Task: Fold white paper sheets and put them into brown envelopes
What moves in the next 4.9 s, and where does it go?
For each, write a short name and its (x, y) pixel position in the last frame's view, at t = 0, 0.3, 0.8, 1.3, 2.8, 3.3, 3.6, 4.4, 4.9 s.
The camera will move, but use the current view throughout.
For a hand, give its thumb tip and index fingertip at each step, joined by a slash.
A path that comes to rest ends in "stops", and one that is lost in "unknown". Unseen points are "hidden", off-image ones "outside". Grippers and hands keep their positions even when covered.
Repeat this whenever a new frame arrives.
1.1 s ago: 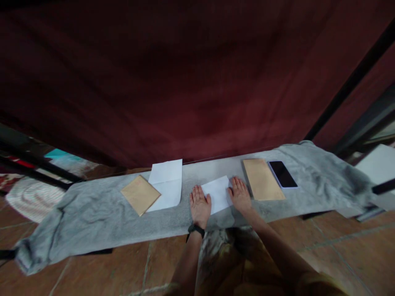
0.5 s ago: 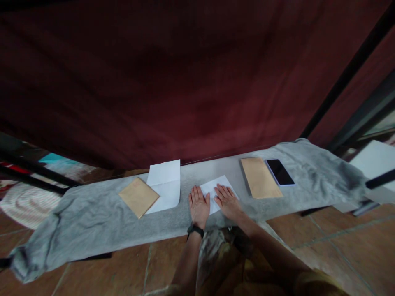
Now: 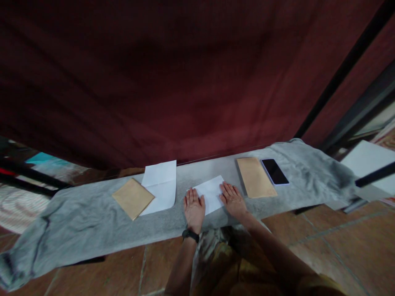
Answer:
left hand: (200, 198)/(194, 190) (209, 202)/(204, 191) (216, 209)/(211, 197) (211, 212)/(206, 200) (211, 208)/(210, 194) (208, 205)/(202, 194) (203, 205)/(197, 196) (198, 208)/(190, 200) (209, 200)/(207, 189)
right hand: (222, 196)/(221, 186) (222, 197)/(221, 186) (222, 199)/(219, 188) (221, 206)/(218, 194) (214, 202)/(210, 193) (217, 198)/(215, 188) (221, 196)/(221, 186) (227, 194)/(228, 185) (211, 194)/(209, 188)

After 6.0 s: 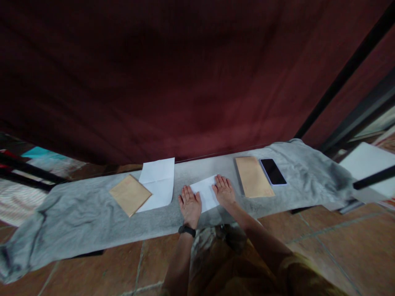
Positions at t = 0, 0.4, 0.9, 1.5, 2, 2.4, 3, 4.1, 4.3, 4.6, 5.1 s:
folded white paper sheet: (206, 193) (206, 193) (206, 193) (207, 193) (207, 194) (208, 194) (208, 194) (207, 195) (207, 196) (216, 192) (216, 189)
left hand: (196, 194)/(188, 187) (194, 199)/(184, 191) (201, 200)/(193, 189) (206, 204)/(201, 193) (204, 207)/(195, 197) (205, 207)/(195, 197) (205, 207)/(196, 197) (194, 202)/(188, 196) (195, 203)/(193, 201) (198, 198)/(204, 197) (211, 196)/(208, 186)
right hand: (214, 186)/(215, 177) (219, 188)/(221, 179) (218, 194)/(219, 183) (217, 200)/(216, 190) (224, 201)/(225, 189) (228, 201)/(228, 190) (217, 211)/(214, 199) (223, 208)/(222, 195) (221, 211)/(218, 198) (216, 212)/(213, 204) (219, 205)/(216, 206)

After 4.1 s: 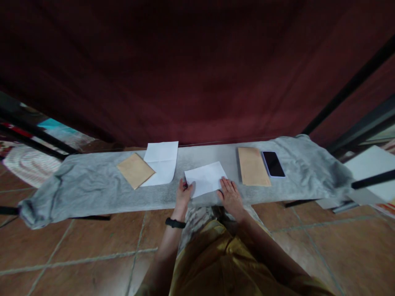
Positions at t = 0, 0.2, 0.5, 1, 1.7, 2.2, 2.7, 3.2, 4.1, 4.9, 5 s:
folded white paper sheet: (206, 178) (206, 179) (214, 177) (215, 174) (215, 175) (209, 179) stops
left hand: (193, 183)/(188, 177) (194, 183)/(192, 182) (197, 179)/(203, 180) (210, 180)/(208, 171) (203, 171)/(203, 171) (199, 188)/(198, 189) (204, 188)/(205, 179) (208, 193)/(206, 181) (200, 191)/(195, 181) (215, 203)/(217, 190) (212, 203)/(214, 189)
right hand: (219, 192)/(220, 180) (217, 194)/(216, 182) (213, 194)/(210, 187) (216, 188)/(213, 189) (219, 189)/(216, 192) (226, 182)/(223, 179) (211, 194)/(206, 184) (214, 195)/(212, 184) (223, 192)/(224, 180) (212, 197)/(209, 187) (212, 197)/(209, 187)

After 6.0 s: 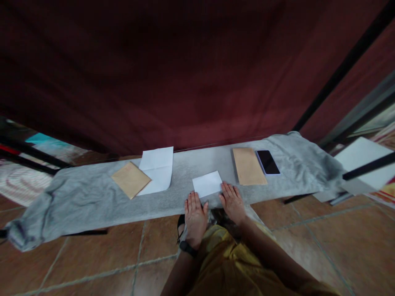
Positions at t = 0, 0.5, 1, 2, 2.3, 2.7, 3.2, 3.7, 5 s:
left hand: (204, 204)/(197, 193) (207, 201)/(200, 188) (210, 203)/(210, 188) (203, 201)/(198, 189) (204, 198)/(199, 187) (209, 200)/(210, 187) (207, 195)/(207, 184) (204, 194)/(198, 184) (206, 192)/(206, 181)
right hand: (221, 197)/(221, 184) (219, 195)/(217, 184) (212, 199)/(209, 189) (219, 196)/(219, 184) (220, 193)/(219, 184) (210, 194)/(208, 186) (211, 191)/(209, 184) (214, 191)/(216, 181) (209, 189)/(207, 182)

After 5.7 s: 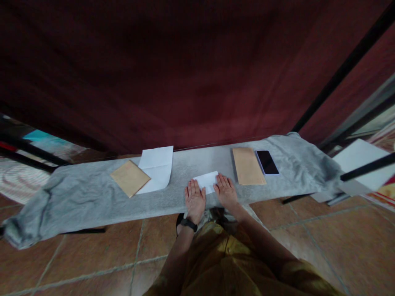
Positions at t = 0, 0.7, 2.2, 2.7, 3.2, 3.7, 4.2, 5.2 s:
right hand: (215, 186)/(216, 177) (220, 186)/(221, 178) (211, 183)/(212, 174) (217, 183)/(219, 174) (209, 189)/(209, 180) (215, 189)/(215, 178) (219, 189)/(219, 178) (219, 190)/(221, 180)

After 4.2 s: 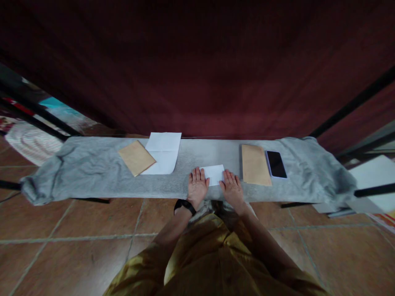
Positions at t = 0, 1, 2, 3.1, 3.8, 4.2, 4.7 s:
right hand: (221, 183)/(224, 172) (222, 184)/(225, 174) (222, 175)/(220, 175) (219, 183)/(222, 172) (205, 177)/(206, 169) (212, 177)/(211, 168) (211, 176)/(214, 168)

